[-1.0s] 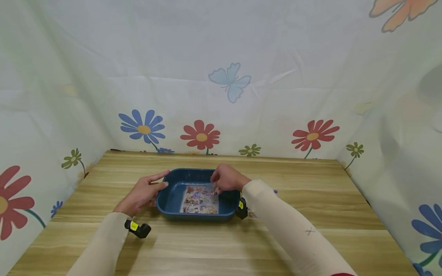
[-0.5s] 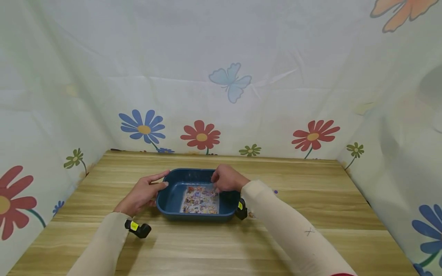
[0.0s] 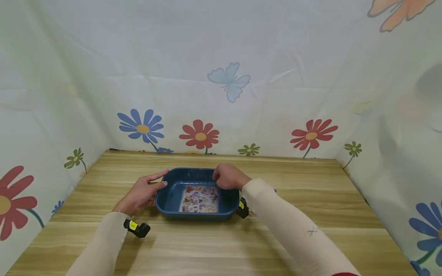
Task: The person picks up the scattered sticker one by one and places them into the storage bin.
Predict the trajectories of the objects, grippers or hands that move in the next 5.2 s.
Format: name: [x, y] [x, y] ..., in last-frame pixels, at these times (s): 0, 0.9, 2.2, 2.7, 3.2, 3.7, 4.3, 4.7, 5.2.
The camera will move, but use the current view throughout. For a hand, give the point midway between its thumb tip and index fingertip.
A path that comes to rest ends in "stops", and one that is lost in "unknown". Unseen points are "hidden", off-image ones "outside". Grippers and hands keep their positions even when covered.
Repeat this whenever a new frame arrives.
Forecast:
clear colorful sticker sheet: hidden [262, 203] [262, 203] [264, 203] [266, 203] [263, 200] [258, 195] [261, 192] [263, 188]
right hand: [211, 179] [218, 180] [261, 188] [265, 190] [265, 191] [265, 190] [263, 183] [266, 176] [267, 172]

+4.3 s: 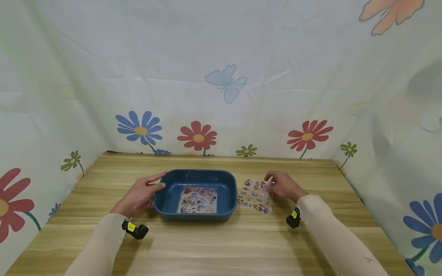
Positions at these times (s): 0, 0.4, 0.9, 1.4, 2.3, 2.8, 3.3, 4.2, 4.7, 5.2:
clear colorful sticker sheet: [256, 195] [259, 192] [261, 188] [254, 186] [227, 186] [216, 186] [209, 189] [200, 195] [198, 196] [197, 198]
right hand: [261, 184] [264, 177] [265, 173] [257, 171] [233, 169] [224, 170] [217, 172] [210, 176] [208, 178] [208, 181]

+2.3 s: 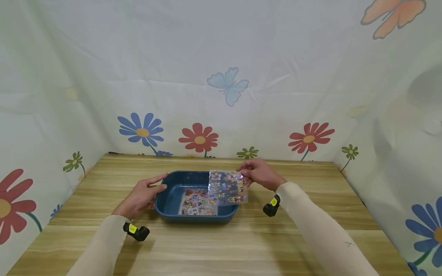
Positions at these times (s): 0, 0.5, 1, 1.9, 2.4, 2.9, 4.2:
clear colorful sticker sheet: [228, 188] [217, 188] [211, 191] [201, 197] [199, 198] [199, 200] [200, 201]
right hand: [235, 171] [226, 172] [219, 174] [211, 178] [209, 180] [209, 182] unknown

